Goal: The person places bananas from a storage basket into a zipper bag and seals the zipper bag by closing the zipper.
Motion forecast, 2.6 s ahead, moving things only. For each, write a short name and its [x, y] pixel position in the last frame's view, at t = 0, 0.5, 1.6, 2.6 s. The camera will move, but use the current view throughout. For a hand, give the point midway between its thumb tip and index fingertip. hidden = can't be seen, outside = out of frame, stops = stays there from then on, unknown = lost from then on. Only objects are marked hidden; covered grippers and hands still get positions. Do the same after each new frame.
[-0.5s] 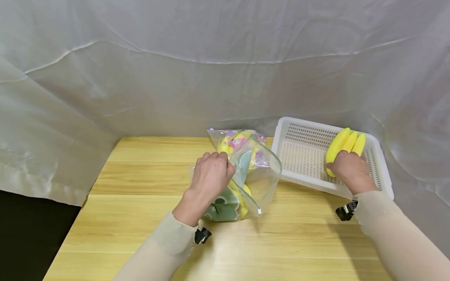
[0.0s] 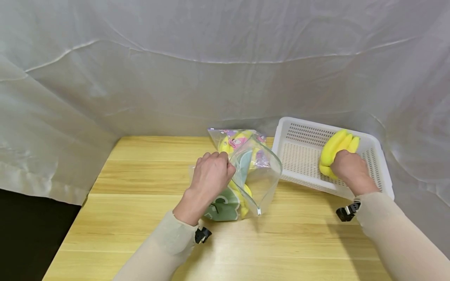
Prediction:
yellow banana bunch: [337, 152] [320, 161] [318, 159] [319, 150]
right hand: [339, 167] [340, 163] [322, 160] [324, 158]

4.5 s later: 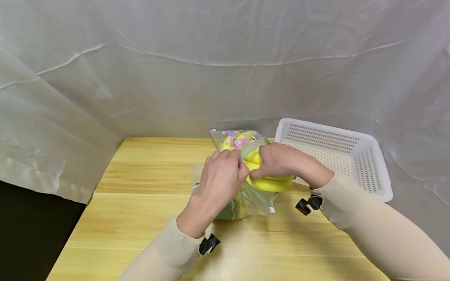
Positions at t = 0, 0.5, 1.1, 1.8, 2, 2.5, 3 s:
yellow banana bunch: [266, 175] [256, 171] [243, 174] [227, 178] [231, 177] [227, 170] [229, 172]
clear zipper bag with green print: [234, 190] [230, 191] [225, 190] [225, 179] [226, 177] [220, 172] [222, 172]
left hand: [239, 168] [234, 165] [235, 162] [216, 154] [221, 162] [213, 136] [214, 129]
right hand: [260, 171] [245, 160] [237, 159] [269, 168] [260, 153] [250, 140] [257, 149]

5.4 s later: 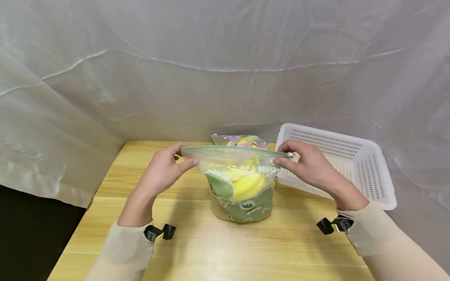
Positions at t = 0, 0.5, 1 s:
left hand: [197, 156] [200, 167] [220, 166]

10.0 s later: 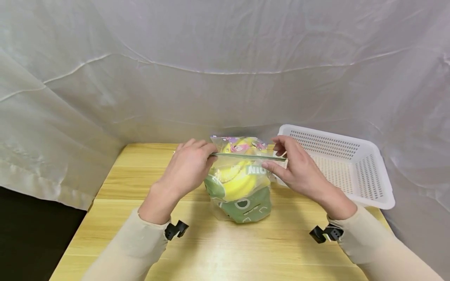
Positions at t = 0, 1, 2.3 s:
yellow banana bunch: [238, 181] [230, 175] [187, 152]
clear zipper bag with green print: [238, 188] [237, 185] [186, 177]
left hand: [217, 157] [218, 165] [187, 148]
right hand: [269, 155] [252, 165] [242, 159]

